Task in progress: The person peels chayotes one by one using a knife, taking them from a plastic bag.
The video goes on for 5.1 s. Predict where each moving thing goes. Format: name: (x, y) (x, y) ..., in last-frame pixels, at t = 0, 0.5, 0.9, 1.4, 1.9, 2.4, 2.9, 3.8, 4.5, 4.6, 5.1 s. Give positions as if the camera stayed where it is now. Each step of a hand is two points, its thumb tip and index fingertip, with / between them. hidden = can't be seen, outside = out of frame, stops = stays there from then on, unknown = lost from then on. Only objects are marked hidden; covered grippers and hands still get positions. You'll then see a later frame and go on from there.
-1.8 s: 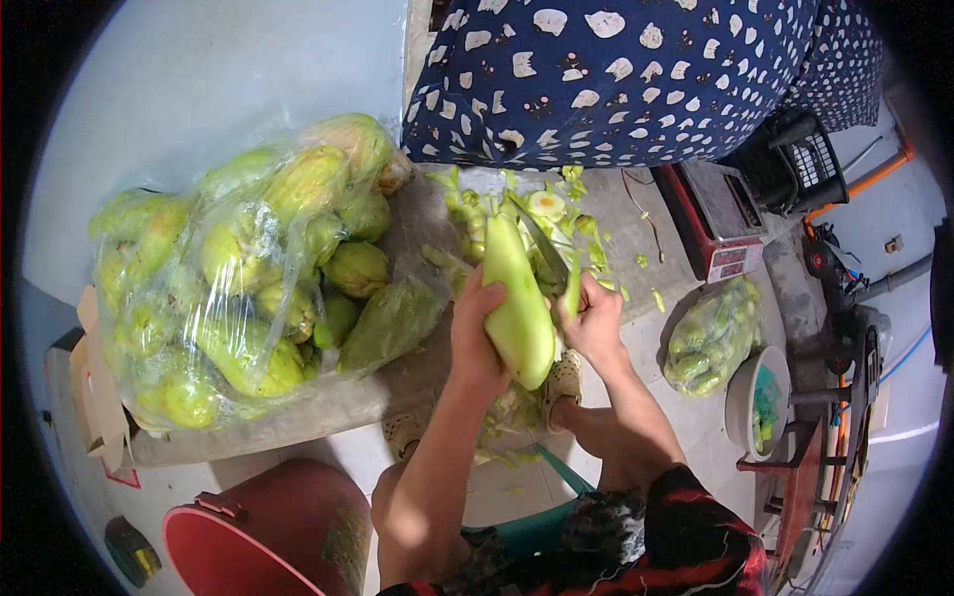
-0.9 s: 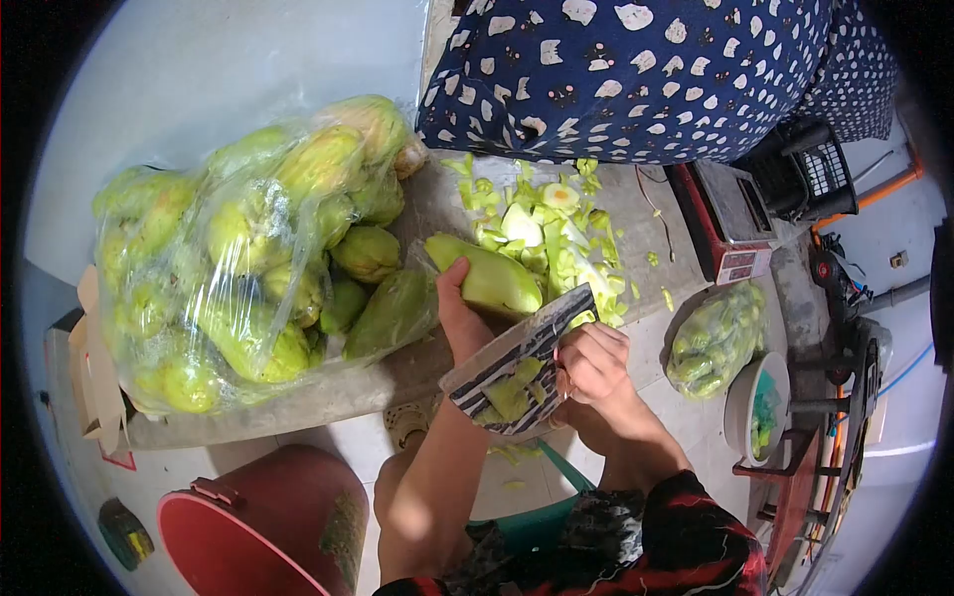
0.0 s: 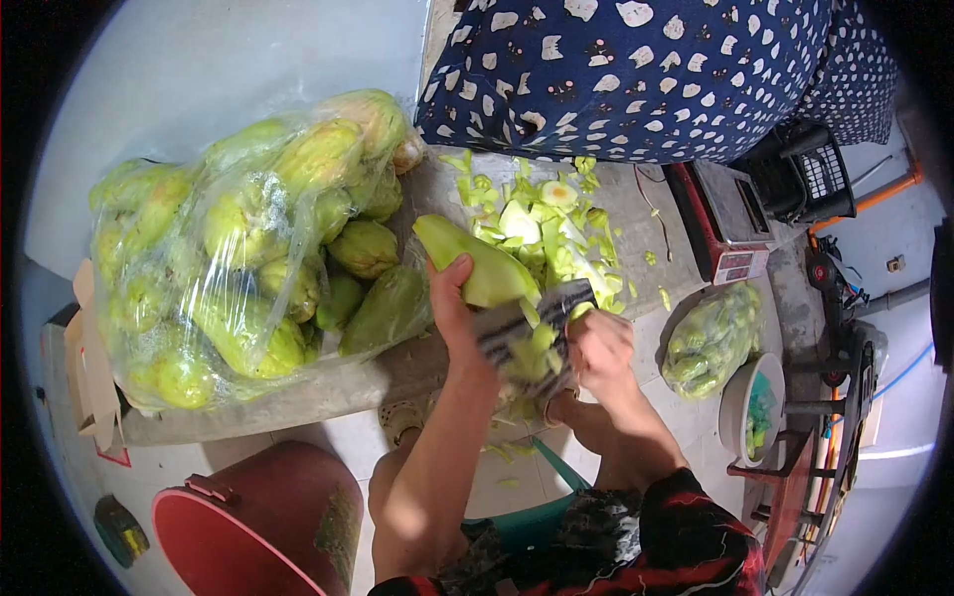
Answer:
peeled chayote: (479, 268) (472, 262) (478, 268) (496, 266) (506, 257) (515, 271) (513, 269) (505, 278) (490, 263) (489, 264) (472, 259)
broad-bladed knife: (529, 338) (537, 326) (544, 309) (549, 311) (549, 321) (554, 298) (552, 310) (591, 213) (521, 350) (524, 348) (543, 289)
left hand: (446, 259)/(471, 245) (451, 262)/(469, 232) (456, 262)/(466, 223) (478, 276)/(487, 218) (495, 281)/(499, 219) (507, 278)/(507, 219) (503, 287)/(503, 217) (465, 260)/(508, 237) (458, 249)/(500, 241) (459, 251)/(497, 241) (443, 249)/(470, 221)
right hand: (562, 329)/(580, 341) (564, 328)/(579, 333) (567, 324)/(584, 330) (568, 330)/(585, 327) (579, 332)/(588, 330) (570, 321)/(592, 325) (575, 331)/(591, 328) (596, 275)/(606, 285) (562, 346)/(577, 342) (565, 339)/(581, 339) (576, 314)/(588, 315)

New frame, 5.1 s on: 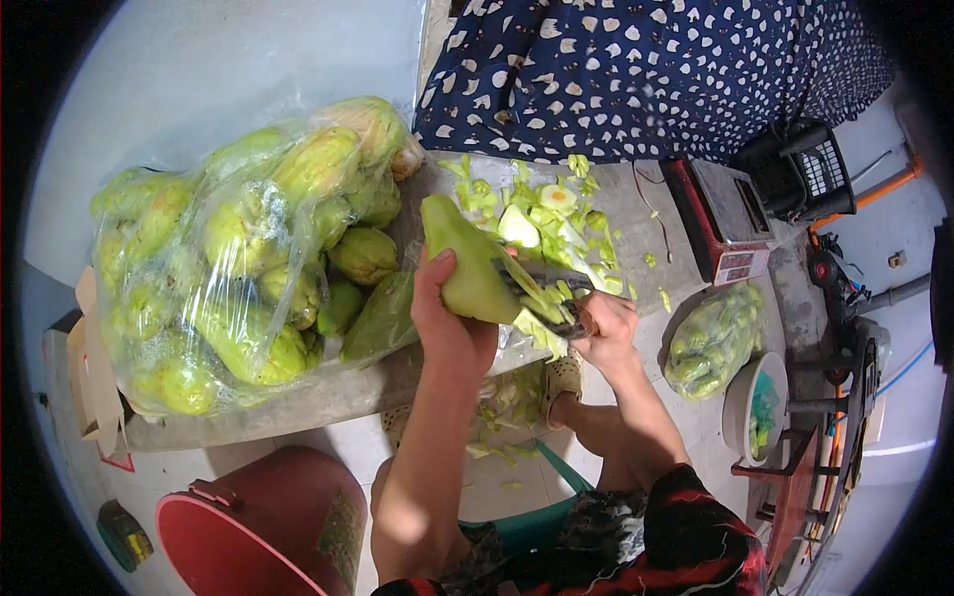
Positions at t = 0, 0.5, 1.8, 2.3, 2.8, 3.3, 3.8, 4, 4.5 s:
peeled chayote: (470, 265) (483, 257) (514, 280) (533, 290) (491, 268) (486, 265) (468, 267) (487, 266) (488, 275)
broad-bladed knife: (541, 294) (541, 321) (560, 302) (558, 243) (580, 239) (528, 343) (545, 288) (549, 320) (545, 283)
left hand: (439, 255)/(467, 227) (466, 263)/(487, 224) (502, 284)/(509, 219) (517, 293)/(532, 233) (449, 253)/(488, 230) (448, 256)/(497, 237) (429, 256)/(458, 229) (455, 261)/(478, 226) (461, 268)/(481, 228)
right hand: (575, 317)/(587, 318) (574, 332)/(584, 330) (572, 320)/(595, 322) (577, 288)/(593, 290) (585, 285)/(599, 296) (561, 340)/(576, 333) (565, 316)/(587, 313) (576, 324)/(590, 324) (576, 318)/(588, 313)

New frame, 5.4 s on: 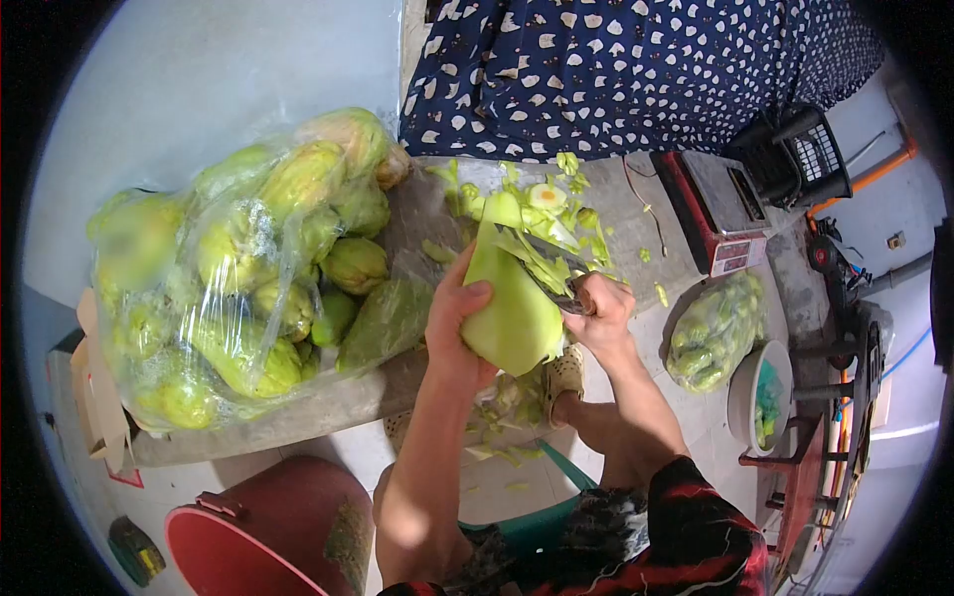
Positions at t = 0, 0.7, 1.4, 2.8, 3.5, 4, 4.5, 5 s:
peeled chayote: (508, 294) (517, 294) (532, 300) (484, 275) (478, 276) (486, 278) (494, 289) (512, 299)
broad-bladed knife: (544, 265) (584, 246) (553, 258) (515, 374) (534, 346) (538, 341) (544, 297) (557, 257)
left hand: (475, 287)/(500, 238) (483, 299)/(517, 238) (508, 300)/(523, 242) (447, 258)/(472, 239) (435, 257)/(476, 244) (453, 262)/(491, 234) (474, 268)/(502, 232) (483, 275)/(511, 247)
right hand: (554, 298)/(586, 305) (581, 278)/(593, 283) (561, 289)/(586, 290) (556, 349)/(573, 346) (574, 333)/(583, 332) (579, 326)/(589, 325) (581, 305)/(595, 312) (576, 290)/(595, 292)

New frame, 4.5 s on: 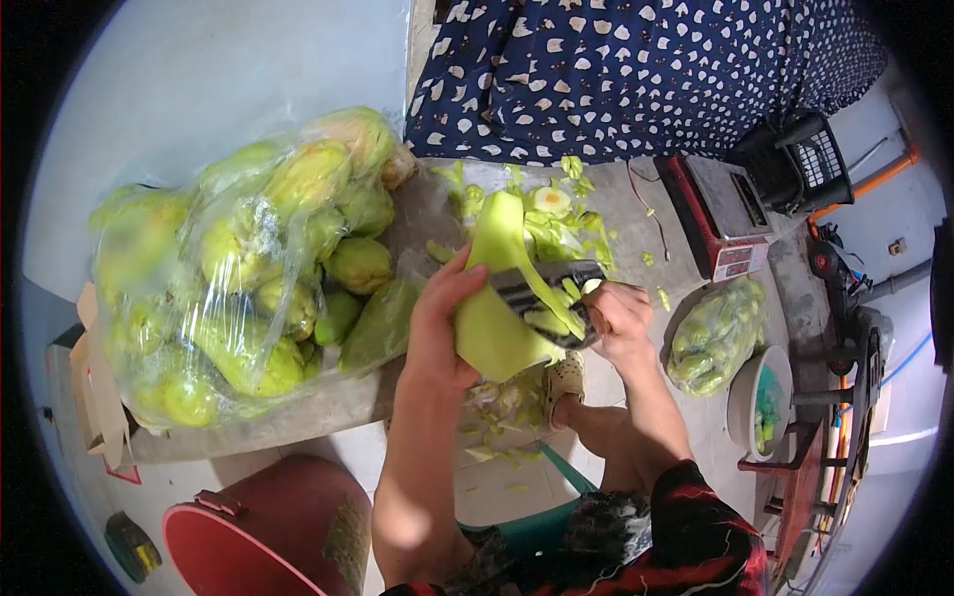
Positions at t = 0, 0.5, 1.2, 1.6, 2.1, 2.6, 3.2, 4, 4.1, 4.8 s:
peeled chayote: (501, 291) (519, 301) (520, 295) (488, 277) (490, 275) (475, 282) (490, 289) (500, 290) (498, 290) (512, 292)
broad-bladed knife: (549, 299) (562, 260) (603, 222) (590, 250) (532, 365) (546, 293) (548, 283) (548, 276) (551, 272) (568, 220)
left hand: (482, 270)/(509, 235) (490, 277)/(518, 250) (499, 274)/(530, 250) (441, 256)/(486, 232) (446, 252)/(496, 239) (432, 255)/(482, 230) (446, 262)/(490, 249) (479, 265)/(501, 241) (476, 266)/(501, 243) (492, 272)/(514, 253)
right hand: (585, 308)/(600, 315) (580, 294)/(599, 296) (591, 269)/(606, 285) (591, 290)/(600, 296) (570, 356)/(586, 341) (574, 311)/(589, 310) (569, 309)/(590, 307) (579, 304)/(593, 304) (584, 301)/(594, 302) (590, 274)/(604, 275)

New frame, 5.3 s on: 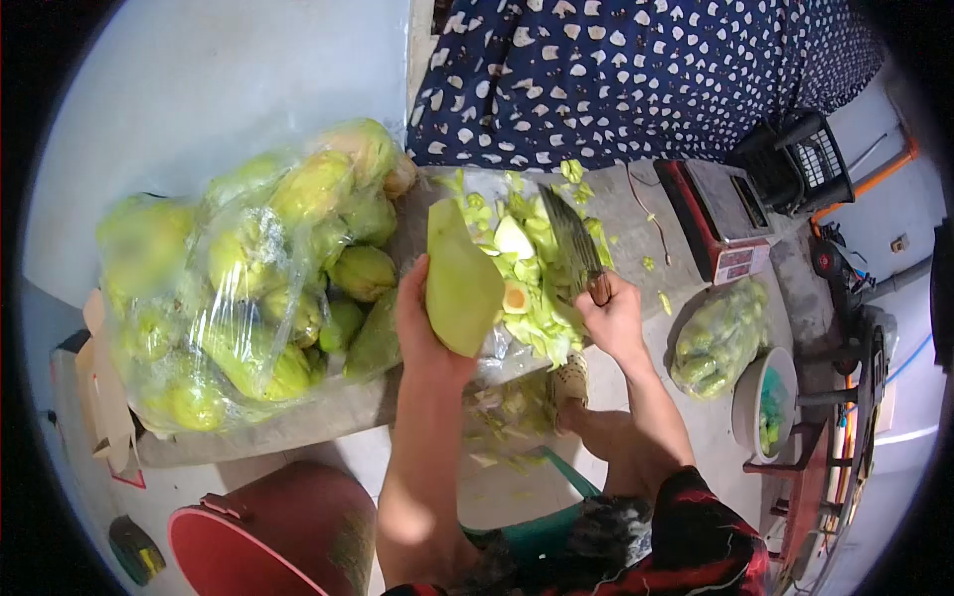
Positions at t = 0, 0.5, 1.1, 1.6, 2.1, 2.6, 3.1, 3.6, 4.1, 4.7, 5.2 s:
peeled chayote: (461, 280) (459, 282) (465, 287) (470, 289) (469, 289) (470, 297) (488, 298) (504, 304) (511, 314) (524, 313) (527, 318)
broad-bladed knife: (572, 243) (561, 304) (534, 352) (541, 371) (536, 353) (540, 362) (549, 343) (597, 303) (601, 315) (590, 304) (572, 296)
left hand: (418, 264)/(452, 245) (417, 256)/(462, 243) (426, 257)/(469, 251) (430, 258)/(476, 254) (431, 256)/(475, 251) (440, 254)/(465, 256) (454, 257)/(481, 260) (420, 243)/(438, 250) (422, 252)/(434, 272) (434, 255)/(446, 271) (440, 263)/(453, 277)
right hand: (587, 294)/(598, 300) (566, 359)/(580, 339) (544, 391)/(560, 375) (546, 399)/(564, 383) (542, 388)/(559, 373) (538, 391)/(555, 380) (548, 381)/(562, 373) (582, 364)/(585, 353) (580, 369)/(577, 371) (581, 358)/(581, 372) (559, 361)/(565, 336)

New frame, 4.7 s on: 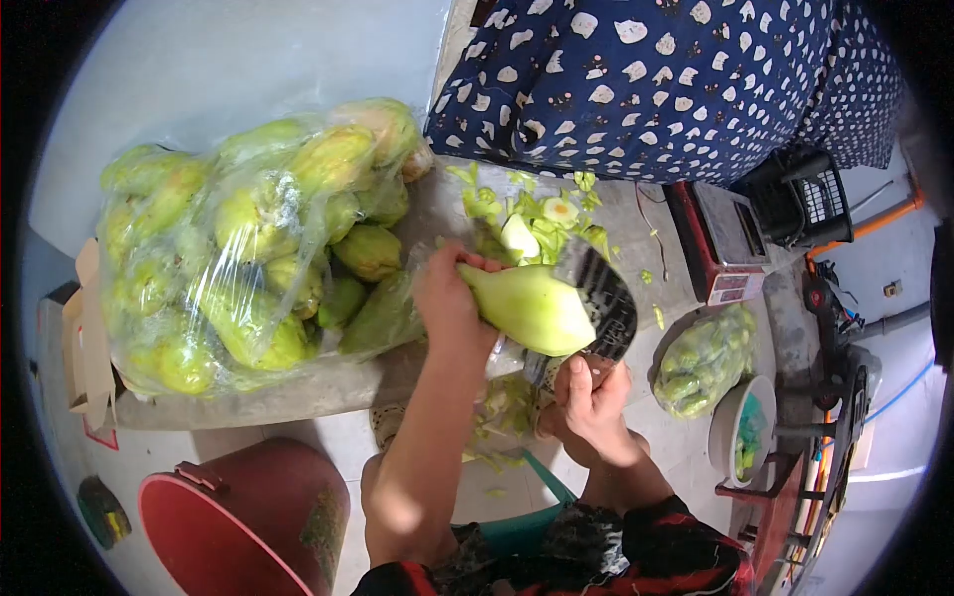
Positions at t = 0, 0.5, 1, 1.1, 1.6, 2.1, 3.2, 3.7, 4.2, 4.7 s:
peeled chayote: (532, 307) (533, 313) (557, 317) (560, 322) (568, 329) (548, 341) (556, 347) (570, 335) (559, 293) (539, 262)
broad-bladed knife: (596, 305) (579, 296) (598, 299) (598, 302) (546, 282) (553, 325) (536, 303) (526, 276) (515, 258) (527, 242)
left hand: (450, 240)/(460, 258) (454, 249)/(465, 264) (495, 244)/(506, 269) (492, 244)/(507, 270) (481, 236)/(503, 271) (473, 239)/(484, 266) (475, 247)/(494, 272) (478, 251)/(505, 258) (481, 250)/(505, 243) (495, 261)/(486, 254)
right hand: (584, 356)/(580, 371) (560, 358)/(568, 335) (574, 363)/(581, 333) (572, 362)/(581, 334) (554, 365)/(554, 344) (552, 385)/(555, 367) (546, 382)/(542, 360) (544, 363)/(537, 344) (541, 329)/(539, 313) (542, 300)/(542, 288)

